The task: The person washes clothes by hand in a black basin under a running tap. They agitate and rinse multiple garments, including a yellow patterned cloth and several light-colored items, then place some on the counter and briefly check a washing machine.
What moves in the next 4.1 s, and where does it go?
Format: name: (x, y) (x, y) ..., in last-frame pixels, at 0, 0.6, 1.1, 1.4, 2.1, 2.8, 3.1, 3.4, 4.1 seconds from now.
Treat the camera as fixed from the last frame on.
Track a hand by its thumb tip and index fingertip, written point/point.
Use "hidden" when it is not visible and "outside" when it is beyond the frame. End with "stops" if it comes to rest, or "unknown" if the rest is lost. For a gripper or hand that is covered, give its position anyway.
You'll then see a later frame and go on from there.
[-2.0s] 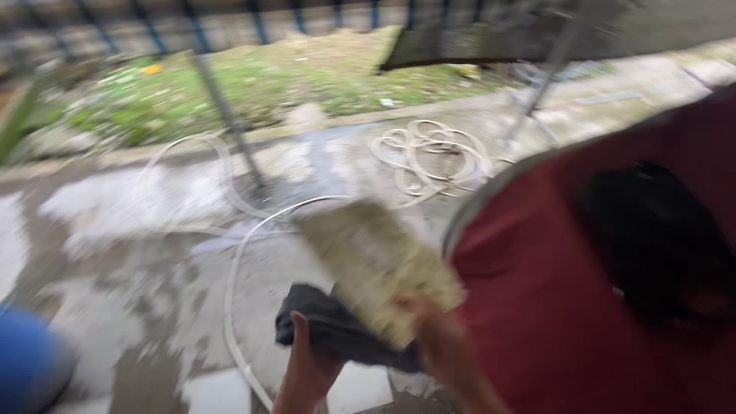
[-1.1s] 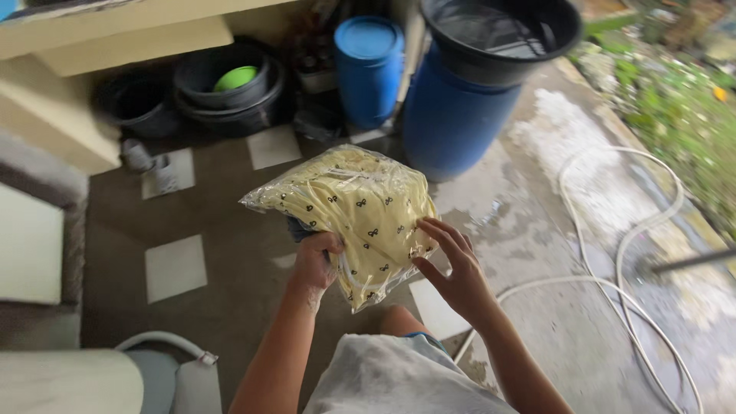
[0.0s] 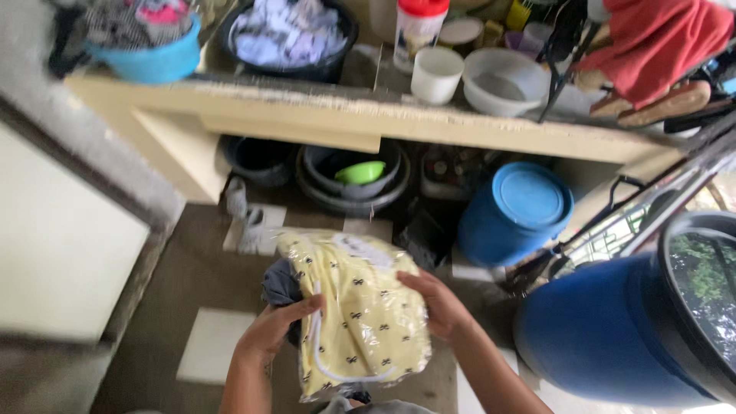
yellow bow-patterned garment: (359, 313) (421, 158) (377, 122) (379, 73) (381, 84) stops
clear plastic bag: (359, 313) (421, 158) (377, 122) (379, 73) (381, 84) stops
dark gray garment: (282, 287) (306, 60) (381, 40) (376, 114) (383, 113) (404, 116) stops
bunch of pale blue and white clothes: (287, 32) (287, 32) (287, 32) (287, 32) (287, 32) (292, 39) (296, 52) (304, 78) (295, 55)
left hand: (316, 301)/(322, 287) (311, 23)/(316, 22) (386, 9)/(383, 11) (394, 95)/(381, 85) (335, 50)/(336, 51) (267, 36)/(267, 23) (286, 42)/(286, 27) (296, 71)/(299, 68) (282, 20)/(278, 12)
right hand: (401, 276)/(387, 271) (427, 131)/(431, 120) (410, 100)/(411, 86) (396, 102)/(400, 76) (375, 102)/(375, 87) (296, 38)/(304, 17) (289, 56)/(298, 36) (298, 71)/(302, 64) (301, 34)/(303, 27)

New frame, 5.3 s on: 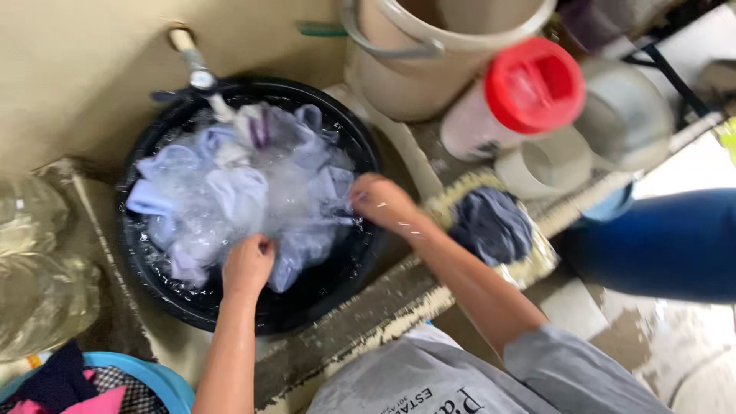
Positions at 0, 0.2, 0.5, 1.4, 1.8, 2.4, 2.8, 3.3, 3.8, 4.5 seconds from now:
yellow bow-patterned garment: (512, 253) (512, 253) (512, 253) (475, 252) stops
clear plastic bag: (512, 253) (512, 253) (512, 253) (475, 252) stops
dark gray garment: (491, 225) (482, 226) (469, 216) (462, 240) stops
canister with red lid: (514, 98) (514, 98) (514, 98) (514, 98) (511, 97) (524, 87) (621, 37) outside outside outside
small white plastic tub: (546, 163) (546, 163) (546, 163) (546, 163) (545, 162) (590, 189) (563, 185) (554, 185) (642, 23) outside
left hand: (274, 247)/(271, 244) (321, 247)/(311, 220) (408, 264)/(406, 230) (447, 252)/(414, 243) (542, 164)/(537, 117) (554, 125)/(537, 92) (649, 89)/(643, 53) outside (561, 81)/(548, 46) (413, 235)/(407, 213)
right hand: (359, 205)/(357, 201) (464, 234)/(487, 194) (477, 241)/(486, 209) (547, 216)/(549, 198) (566, 201)/(583, 187) (617, 228)/(632, 216) (595, 223)/(609, 210) (584, 198)/(590, 180) (648, 82)/(671, 61) outside

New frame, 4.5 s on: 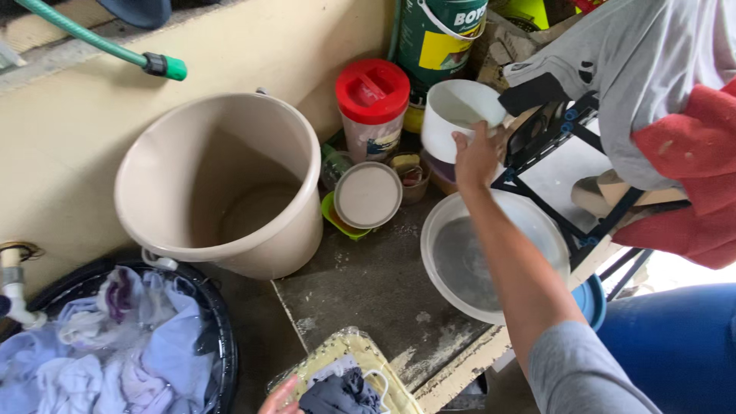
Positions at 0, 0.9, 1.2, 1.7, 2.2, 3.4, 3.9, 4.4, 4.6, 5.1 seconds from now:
yellow bow-patterned garment: (351, 362) (343, 412) (362, 395) (354, 377) (354, 380) outside stops
clear plastic bag: (351, 362) (343, 412) (362, 395) (354, 377) (354, 380) outside stops
dark gray garment: (342, 394) outside (358, 405) (353, 401) (355, 404) (349, 398) stops
round white lid: (368, 195) (368, 195) (368, 195) (390, 134) (467, 102) hidden hidden hidden hidden hidden
green soap dish: (339, 219) (339, 219) (339, 219) (339, 219) (339, 219) outside outside outside outside outside
left hand: (299, 400)/(295, 370) outside outside outside/(326, 395) outside/(322, 399) outside outside outside outside outside
right hand: (453, 135)/(473, 126) (388, 412)/(387, 390) (392, 259)/(384, 242) (417, 182)/(410, 170) (463, 125)/(462, 116) (286, 375)/(272, 366) outside outside outside outside

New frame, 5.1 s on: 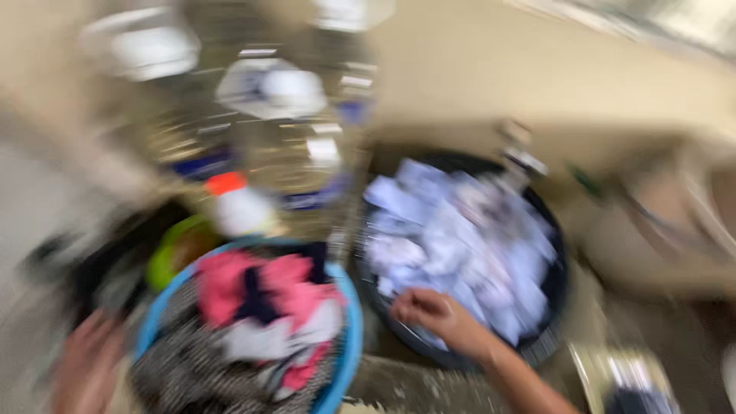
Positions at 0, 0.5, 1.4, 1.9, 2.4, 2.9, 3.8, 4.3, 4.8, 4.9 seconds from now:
yellow bow-patterned garment: (615, 377) (615, 377) (645, 412) (470, 327) (387, 325) (424, 283) (498, 319) (492, 318) (560, 306) (555, 303)
clear plastic bag: (615, 377) (615, 377) (645, 412) (470, 327) (387, 325) (424, 283) (498, 319) (492, 318) (560, 306) (555, 303)
dark gray garment: (635, 402) (631, 413) outside (704, 366) (468, 313) (504, 330) stops
left hand: (110, 324)/(91, 313) (399, 298)/(389, 269) (634, 398)/(617, 390) (482, 367)/(466, 347) (381, 365)/(370, 344) (406, 319)/(407, 298) (479, 286)/(473, 255) (499, 311)/(491, 299) (524, 282)/(528, 277) (516, 278)/(520, 273)
right hand: (405, 310)/(400, 314) outside/(687, 412) outside (674, 374)/(673, 348) (457, 309)/(445, 295) (492, 299)/(480, 282) (566, 310)/(557, 307) (545, 338)/(534, 304) (597, 312)/(630, 271) (609, 307)/(608, 274)

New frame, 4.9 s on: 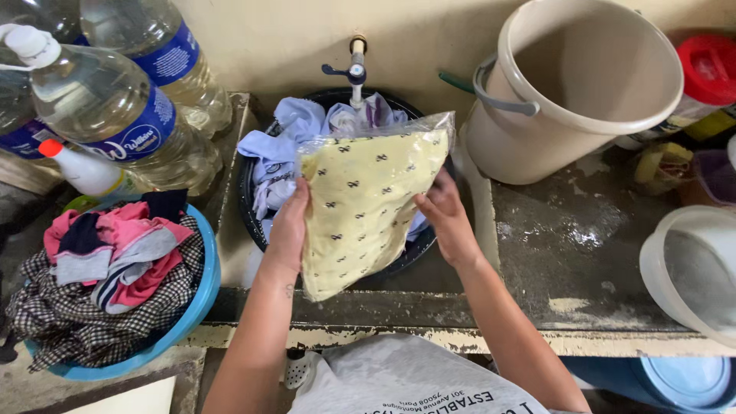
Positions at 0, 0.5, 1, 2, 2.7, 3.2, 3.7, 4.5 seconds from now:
yellow bow-patterned garment: (366, 205) (369, 205) (401, 225) (410, 271) (407, 273) (395, 280) (361, 235) (346, 257)
clear plastic bag: (366, 205) (369, 202) (401, 225) (410, 271) (407, 273) (395, 280) (362, 232) (346, 257)
left hand: (298, 183)/(329, 182) (293, 185)/(321, 178) (353, 195)/(341, 176) (389, 226)/(385, 215) (377, 222)/(371, 222) (373, 210)/(370, 207) (342, 198)/(343, 196) (335, 212)/(336, 210)
right hand: (415, 199)/(428, 169) (437, 193)/(430, 181) (414, 194)/(413, 192) (398, 211)/(394, 218) (393, 213)/(390, 218) (389, 211)/(399, 202) (429, 174)/(443, 167) (380, 212)/(395, 187)

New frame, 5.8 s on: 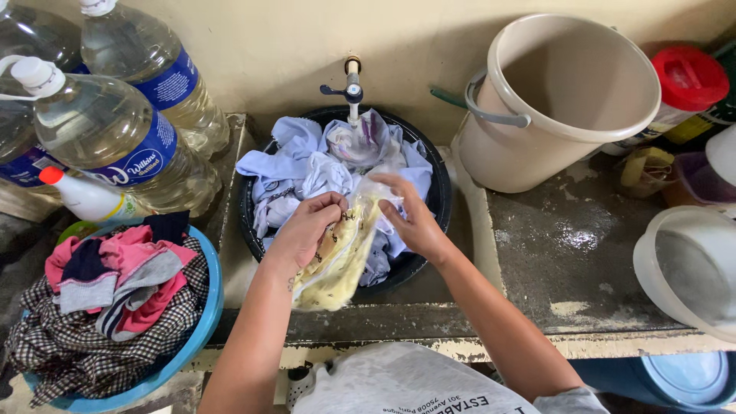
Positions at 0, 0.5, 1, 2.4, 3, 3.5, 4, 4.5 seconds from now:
yellow bow-patterned garment: (339, 255) (344, 268) (377, 250) (401, 183) (291, 248) (335, 226) (379, 246) (389, 253)
clear plastic bag: (345, 247) (344, 268) (377, 262) outside outside hidden hidden hidden
left hand: (342, 212)/(346, 212) (349, 213)/(352, 213) (314, 215)/(329, 221) outside outside (281, 309)/(281, 283) (360, 230)/(360, 223) (348, 239)/(362, 228)
right hand: (379, 205)/(371, 186) (371, 262)/(361, 231) (420, 216)/(405, 204) (436, 175)/(426, 171) (319, 233)/(293, 210) (345, 211)/(333, 203) (393, 206)/(419, 173) (405, 238)/(402, 229)

